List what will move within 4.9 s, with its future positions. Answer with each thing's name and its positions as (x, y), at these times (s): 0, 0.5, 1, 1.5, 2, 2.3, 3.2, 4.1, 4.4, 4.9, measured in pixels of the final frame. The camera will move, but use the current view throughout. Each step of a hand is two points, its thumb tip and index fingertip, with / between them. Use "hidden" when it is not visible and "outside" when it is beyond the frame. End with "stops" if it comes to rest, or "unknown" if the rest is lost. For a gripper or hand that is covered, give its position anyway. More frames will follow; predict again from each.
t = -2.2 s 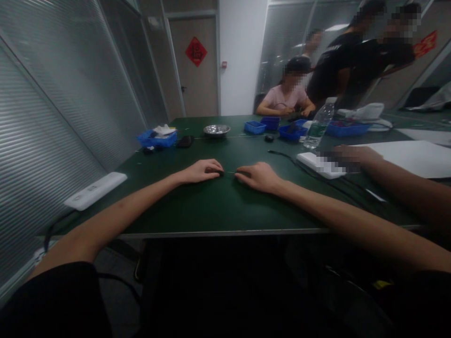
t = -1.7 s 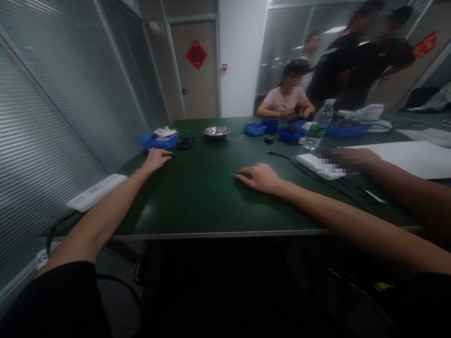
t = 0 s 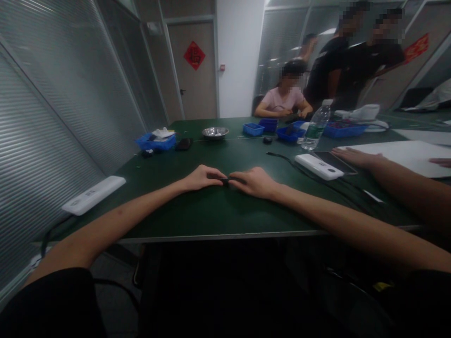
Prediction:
thin metal hand tool: (230, 178) (231, 179) (235, 171) (235, 172) (234, 173) (234, 174) (234, 175) (233, 179) stops
small black plastic part: (225, 181) (225, 182) (229, 183) (212, 168) (169, 157) (161, 158) hidden hidden hidden hidden
left hand: (222, 186)/(228, 179) (222, 185)/(225, 182) (225, 186)/(231, 181) (211, 171)/(215, 167) (168, 159)/(172, 155) (161, 159)/(164, 156) (160, 157)/(163, 155) (221, 185)/(224, 180) stops
right hand: (232, 183)/(230, 179) (233, 184)/(232, 180) (239, 174)/(239, 170) (238, 175)/(238, 171) (238, 177)/(237, 173) (238, 177)/(238, 173) (238, 178)/(238, 176) (237, 183)/(235, 179) (237, 184)/(235, 179) (234, 187)/(231, 181)

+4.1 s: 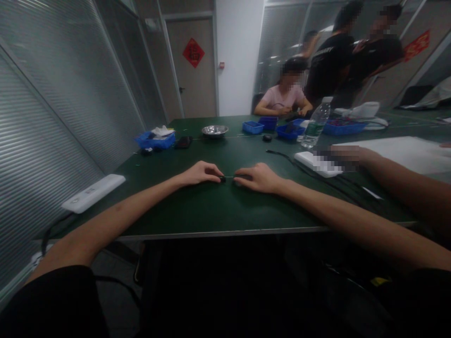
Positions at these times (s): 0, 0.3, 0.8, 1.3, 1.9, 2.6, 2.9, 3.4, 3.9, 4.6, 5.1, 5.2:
small black plastic part: (223, 179) (223, 180) (225, 182) (225, 179) (207, 168) hidden hidden hidden hidden hidden hidden hidden
small black plastic part: hidden hidden hidden hidden hidden hidden (165, 156) (221, 176) (222, 176) (226, 178) (196, 161) (180, 157)
left hand: (220, 182)/(224, 178) (220, 181)/(224, 178) (221, 183)/(224, 180) (220, 184)/(227, 178) (206, 169)/(209, 166) (164, 156)/(164, 154) (166, 157)/(166, 156) (218, 177)/(223, 174) (219, 179)/(224, 174) (221, 182)/(227, 176) (195, 162)/(197, 159) (180, 158)/(181, 156)

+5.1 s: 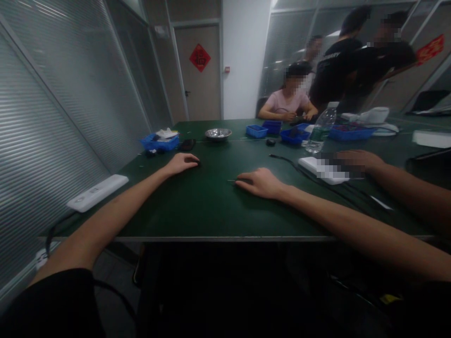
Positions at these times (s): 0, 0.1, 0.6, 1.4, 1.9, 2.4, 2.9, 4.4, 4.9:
small black plastic part: (198, 163) (182, 159) hidden hidden hidden hidden hidden hidden hidden
small black plastic part: hidden hidden hidden (223, 180) (225, 181) (227, 182) (228, 182) (199, 161) (174, 158)
left hand: (197, 165)/(200, 162) (183, 161)/(184, 158) (160, 160)/(160, 160) (220, 182)/(225, 179) (221, 183)/(226, 181) (223, 184)/(228, 182) (224, 185)/(230, 182) (198, 163)/(203, 159) (174, 157)/(177, 157)

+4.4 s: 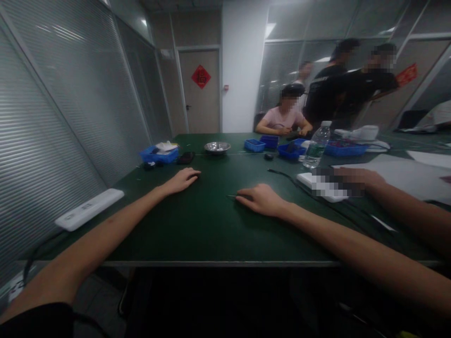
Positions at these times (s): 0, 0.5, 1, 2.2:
small black plastic part: (198, 176) (173, 171) (158, 170) hidden
left hand: (197, 178)/(202, 174) (173, 171)/(176, 170) (159, 171)/(160, 170) (220, 198)/(224, 195)

